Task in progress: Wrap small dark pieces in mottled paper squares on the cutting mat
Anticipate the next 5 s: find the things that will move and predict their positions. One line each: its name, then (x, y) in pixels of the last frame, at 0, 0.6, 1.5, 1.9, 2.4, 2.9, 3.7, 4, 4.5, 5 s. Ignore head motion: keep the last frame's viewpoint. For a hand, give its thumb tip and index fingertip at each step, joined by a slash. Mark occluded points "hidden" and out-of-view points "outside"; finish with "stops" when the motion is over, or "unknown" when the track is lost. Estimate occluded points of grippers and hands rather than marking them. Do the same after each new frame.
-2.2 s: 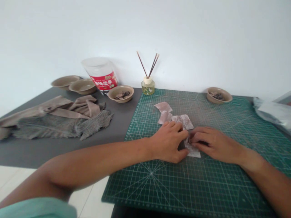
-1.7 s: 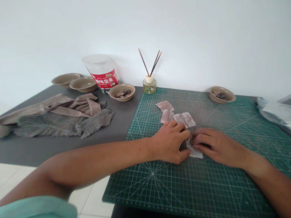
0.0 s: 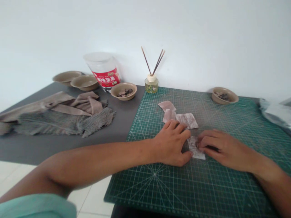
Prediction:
small mottled paper square: (196, 148) (197, 151) (224, 125) stops
larger mottled paper square: (187, 121) (187, 121) (198, 137) (192, 136) (194, 135) (191, 136) (189, 135) (190, 136) (192, 138) (192, 137)
small dark piece: (198, 144) (193, 140) (194, 135) (194, 133) (199, 138) (192, 138) (190, 139) (194, 140) (191, 131) (196, 135)
left hand: (192, 155)/(188, 140) (191, 154)/(189, 138) (189, 148)/(198, 138) (188, 141)/(188, 132) (187, 141)/(186, 133) stops
right hand: (199, 148)/(197, 152) (197, 146)/(195, 149) (214, 129)/(212, 126) (197, 138)/(194, 138) (200, 140)/(198, 143) (196, 139)/(194, 142) (195, 138)/(192, 142) (196, 140)/(195, 144) (196, 134)/(193, 137) (197, 137)/(195, 141)

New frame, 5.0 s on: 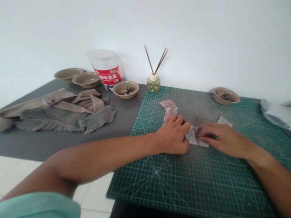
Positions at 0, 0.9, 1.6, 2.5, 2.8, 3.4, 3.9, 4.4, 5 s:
small dark piece: (197, 134) (193, 139) (199, 136) (193, 128) (192, 130) (192, 135) (191, 130) (197, 127) (195, 142)
right hand: (199, 136)/(196, 140) (196, 138)/(195, 142) (199, 136)/(199, 141) (196, 135)/(194, 138) (197, 134)/(195, 136) (197, 136)/(196, 140) (196, 135)/(195, 138) (198, 132)/(196, 133) (198, 141)/(196, 146)

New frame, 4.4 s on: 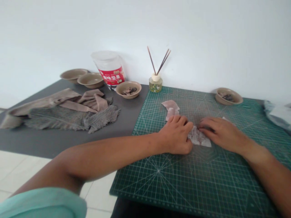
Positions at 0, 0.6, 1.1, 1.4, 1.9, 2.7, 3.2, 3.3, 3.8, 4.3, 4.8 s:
small dark piece: (199, 127) (197, 142) (194, 135) (198, 139) (196, 136) (202, 129) (205, 132) (205, 133) (208, 134) (204, 133) (207, 129)
left hand: (189, 141)/(188, 133) (190, 141)/(188, 133) (190, 141)/(188, 133) (190, 141)/(188, 133) (190, 140)/(187, 132) (206, 134)/(203, 126) (201, 135)/(213, 129) (201, 136)/(215, 130) (209, 134)/(215, 136) (208, 125)/(212, 131) (206, 130)/(209, 125)
right hand: (200, 133)/(198, 134) (200, 142)/(198, 147) (200, 136)/(196, 139) (200, 139)/(198, 142) (199, 138)/(196, 141) (207, 129)/(205, 127) (207, 132)/(202, 128) (207, 134)/(202, 128) (205, 137)/(201, 132) (206, 136)/(208, 135) (210, 132)/(213, 134)

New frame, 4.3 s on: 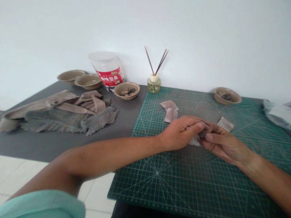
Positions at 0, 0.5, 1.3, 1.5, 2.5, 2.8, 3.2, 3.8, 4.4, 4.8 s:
small dark piece: (203, 133) (206, 130) (208, 130) (207, 130) (204, 130) (204, 132) (203, 130) (202, 128) (207, 129) (206, 127)
left hand: (206, 126)/(211, 131) (204, 131)/(207, 125) (205, 135)/(206, 132) (205, 134)/(204, 133) (205, 135)/(208, 131) (205, 136)/(208, 133) (204, 132)/(203, 134) (198, 125)/(202, 126) (204, 133)/(205, 125) (206, 133)/(203, 126)
right hand: (205, 136)/(207, 135) (209, 133)/(212, 135) (210, 132)/(212, 133) (210, 132)/(212, 133) (207, 136)/(207, 133) (202, 137)/(205, 131) (201, 137)/(208, 134) (203, 137)/(205, 132) (212, 132)/(210, 125) (210, 129)/(206, 123)

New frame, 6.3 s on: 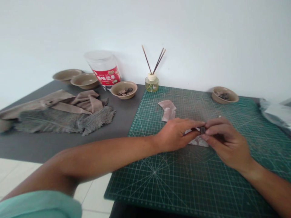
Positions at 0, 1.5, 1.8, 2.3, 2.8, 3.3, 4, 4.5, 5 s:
larger mottled paper square: (196, 139) (196, 139) (195, 136) (190, 135) (195, 136) (190, 135) (194, 136) stops
small dark piece: (203, 130) (203, 126) (199, 134) (192, 134) (197, 132) (191, 137) (195, 130) (197, 133) (195, 136)
left hand: (201, 134)/(206, 125) (198, 132)/(203, 120) (189, 137)/(192, 129) (187, 139)/(185, 132) (188, 140)/(185, 131) stops
right hand: (204, 135)/(207, 135) (204, 135)/(205, 127) (200, 137)/(198, 135) (197, 138)/(193, 140) (199, 135)/(197, 138) (195, 139)/(192, 142) (197, 133)/(195, 136) (198, 136)/(196, 139) (197, 138)/(195, 142)

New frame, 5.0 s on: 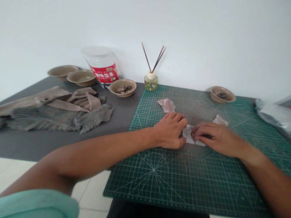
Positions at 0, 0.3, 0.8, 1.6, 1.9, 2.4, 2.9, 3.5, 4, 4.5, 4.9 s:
small dark piece: (193, 134) (193, 126) (193, 132) (196, 134) (192, 137) (193, 138) (188, 135) (192, 126) (196, 130) (195, 137) (194, 137)
right hand: (196, 136)/(193, 140) (195, 130)/(193, 132) (195, 135)/(193, 138) (198, 135)/(198, 138) (194, 141)/(194, 144) (194, 138)/(195, 143) (193, 138)/(192, 141) (194, 131)/(193, 133) (197, 135)/(196, 137) (196, 138)/(195, 142) (196, 138)/(196, 142)

